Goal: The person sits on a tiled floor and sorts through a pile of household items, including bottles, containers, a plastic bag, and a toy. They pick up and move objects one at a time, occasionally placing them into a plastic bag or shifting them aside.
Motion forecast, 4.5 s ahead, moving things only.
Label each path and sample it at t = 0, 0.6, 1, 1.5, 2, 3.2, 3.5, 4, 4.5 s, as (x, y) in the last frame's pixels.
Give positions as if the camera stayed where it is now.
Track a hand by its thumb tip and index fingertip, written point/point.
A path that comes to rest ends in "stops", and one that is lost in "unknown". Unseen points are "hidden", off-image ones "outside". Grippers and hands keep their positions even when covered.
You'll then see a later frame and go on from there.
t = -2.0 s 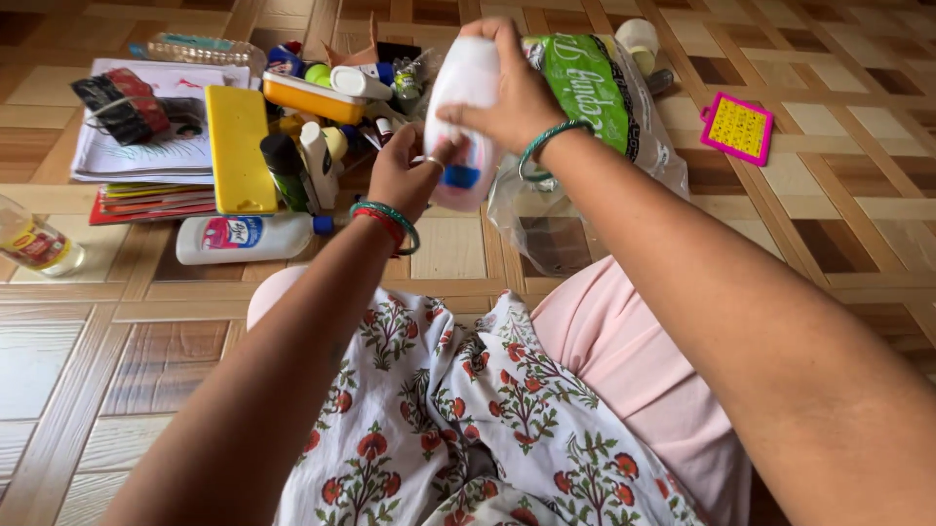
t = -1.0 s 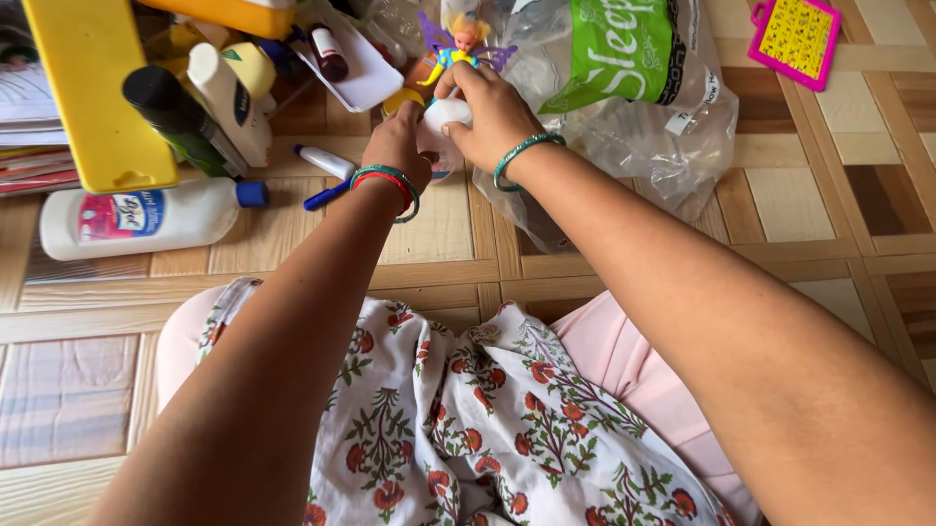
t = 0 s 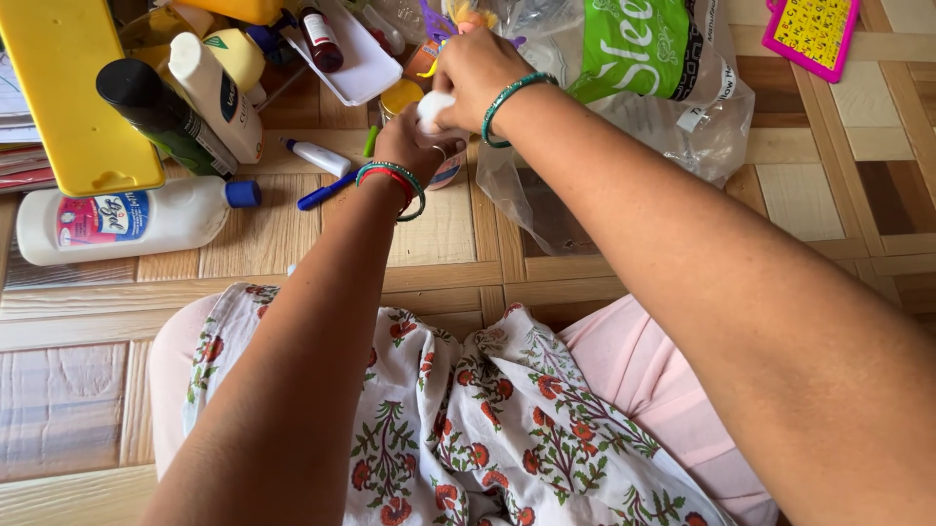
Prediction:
right hand: (443, 124)/(445, 96) (427, 142)/(444, 73) (440, 143)/(449, 108) (455, 136)/(440, 107) (425, 120)/(447, 74) (432, 119)/(459, 87) (430, 121)/(440, 73) (462, 138)/(473, 108) (461, 134)/(461, 110)

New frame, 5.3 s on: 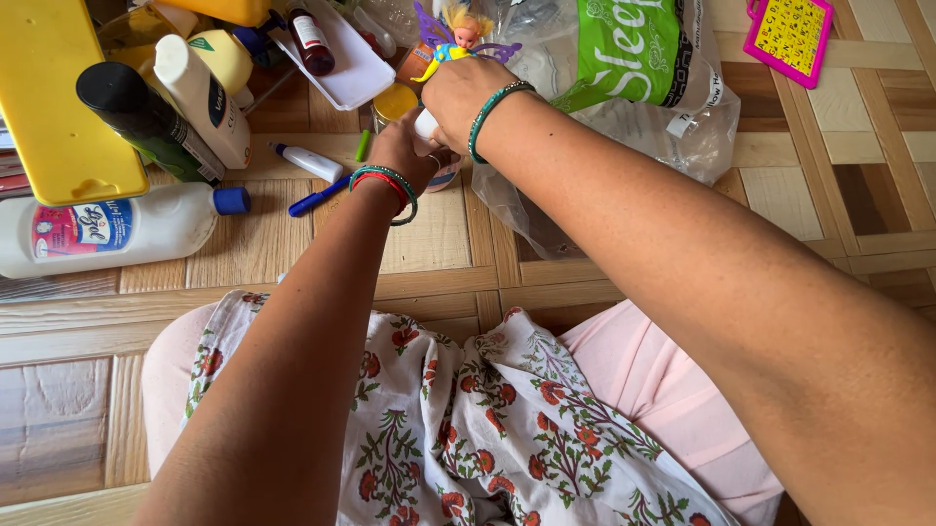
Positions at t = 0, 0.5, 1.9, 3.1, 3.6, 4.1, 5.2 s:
pale pink baby lotion bottle: (433, 139) (434, 136) (431, 147) (439, 155) (433, 157) stops
left hand: (460, 160)/(432, 111) (457, 159)/(426, 119) (444, 162)/(427, 106) (443, 172)/(415, 105) (432, 152)/(414, 102) (420, 151)/(417, 100) (409, 164)/(413, 100)
right hand: (442, 139)/(457, 115) (430, 128)/(454, 106) (458, 159)/(441, 100) (448, 163)/(448, 99) (442, 150)/(448, 102) stops

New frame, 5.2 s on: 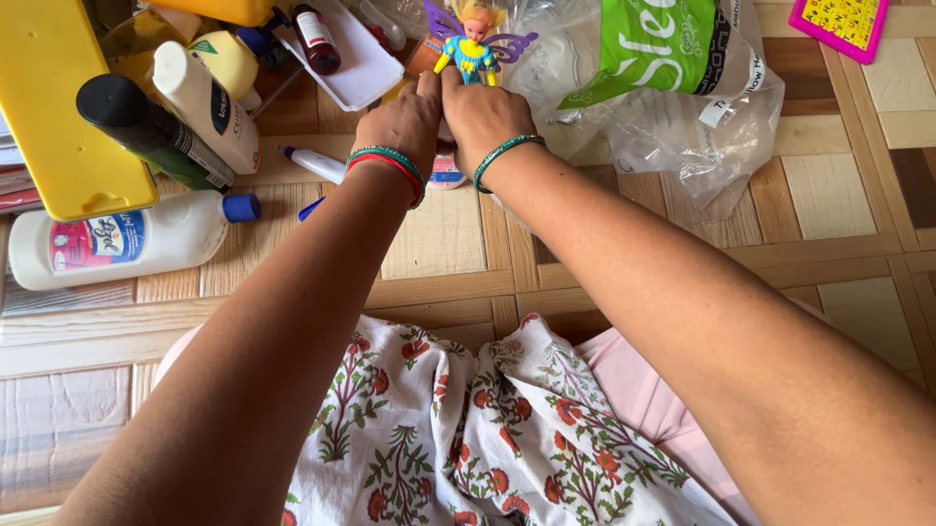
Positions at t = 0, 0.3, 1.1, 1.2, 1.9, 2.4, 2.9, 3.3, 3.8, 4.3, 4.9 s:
left hand: (422, 159)/(425, 91) (446, 147)/(429, 85) (443, 146)/(423, 87) (443, 147)/(421, 90) (432, 146)/(432, 91) stops

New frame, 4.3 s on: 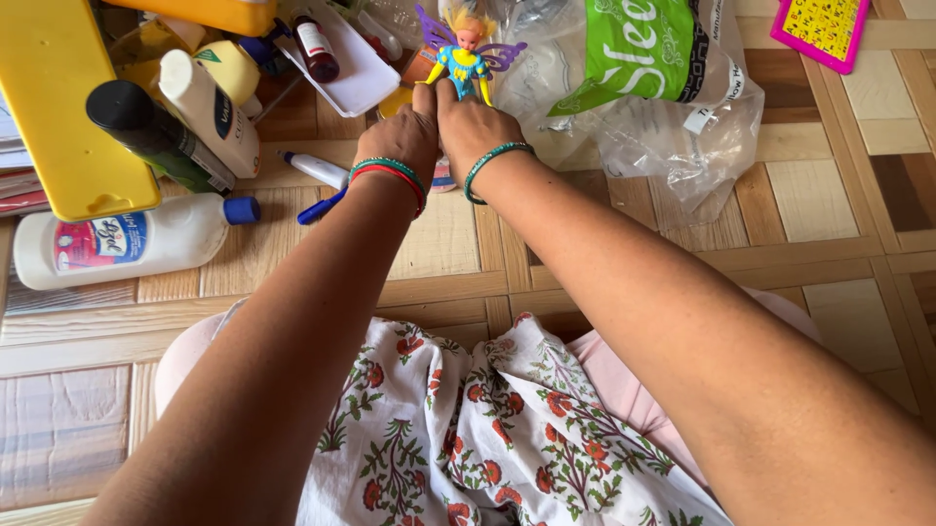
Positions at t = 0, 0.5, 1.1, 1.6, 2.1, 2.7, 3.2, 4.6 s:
pale pink baby lotion bottle: (442, 162) (443, 161) (443, 151) (450, 132) (449, 134) (446, 135) (445, 140) (440, 143)
left hand: (423, 153)/(423, 107) (420, 158)/(424, 104) (422, 151)/(423, 107) (444, 152)/(430, 112) (442, 156)/(429, 110) (438, 156)/(422, 112) (459, 159)/(440, 111) (449, 157)/(438, 119)
right hand: (460, 146)/(454, 102) (461, 145)/(454, 100) (450, 149)/(457, 101) (460, 137)/(449, 96) (462, 121)/(457, 101) (441, 117)/(437, 75) (461, 152)/(465, 115) (434, 133)/(452, 107)

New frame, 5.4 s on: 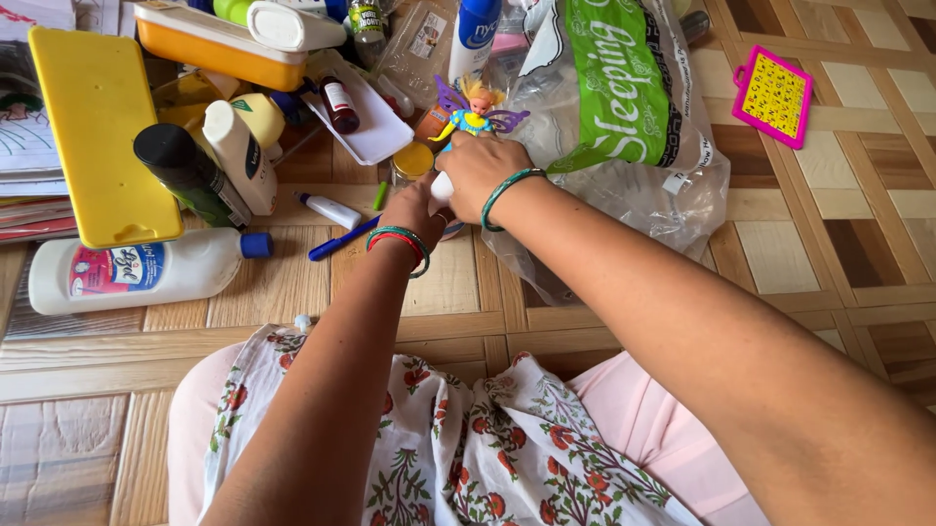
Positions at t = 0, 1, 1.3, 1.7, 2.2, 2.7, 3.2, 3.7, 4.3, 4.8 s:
pale pink baby lotion bottle: (443, 197) (447, 208) (448, 199) (459, 198) hidden hidden hidden (462, 200) stops
left hand: (451, 217)/(442, 179) (455, 217)/(444, 182) (460, 217)/(448, 181) (454, 171)/(456, 168) (440, 169)/(450, 189) (439, 168)/(450, 186) (441, 163)/(450, 175) (458, 198)/(461, 171) (455, 212)/(459, 173) (460, 196)/(458, 159)
right hand: (460, 200)/(447, 176) (424, 140)/(433, 127) (446, 157)/(458, 154) (472, 152)/(460, 181) (455, 154)/(448, 183) (459, 153)/(455, 191) (455, 149)/(451, 179) (472, 181)/(471, 161) (478, 192)/(470, 167) (475, 181)/(476, 163)

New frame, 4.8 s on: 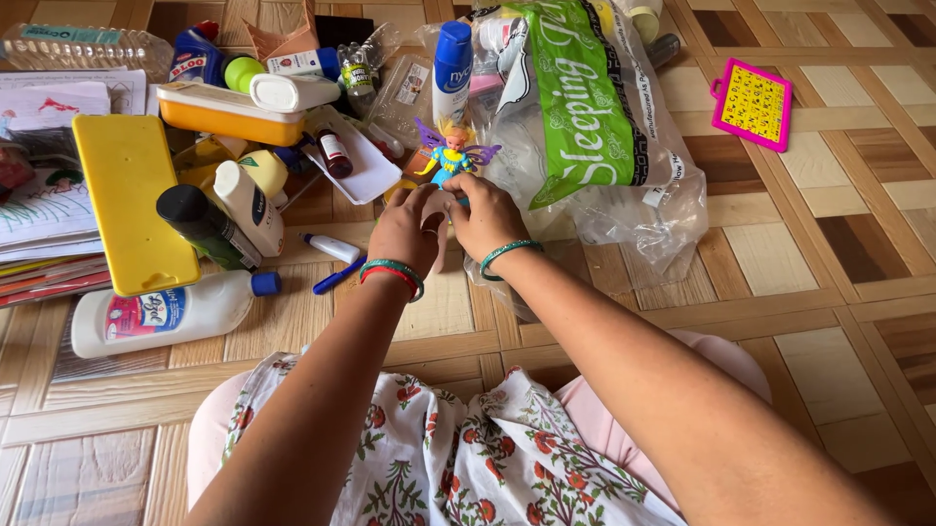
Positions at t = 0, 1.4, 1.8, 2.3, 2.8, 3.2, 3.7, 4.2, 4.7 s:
pale pink baby lotion bottle: (437, 222) (322, 170) (211, 139) (198, 140) (207, 157) (222, 168) (243, 179) (247, 185) hidden
left hand: (437, 217)/(433, 183) (306, 140)/(287, 124) (153, 115)/(130, 94) (156, 157)/(121, 131) (172, 169)/(141, 134) (187, 182)/(147, 141) (203, 184)/(156, 148) (194, 173)/(163, 148) (283, 174)/(269, 149)
right hand: (449, 201)/(449, 185) (321, 225)/(328, 131) (206, 184)/(236, 117) (181, 166)/(227, 123) (183, 188)/(231, 134) (207, 203)/(250, 144) (244, 228)/(281, 171) (265, 245)/(304, 177) (329, 236)/(349, 218)

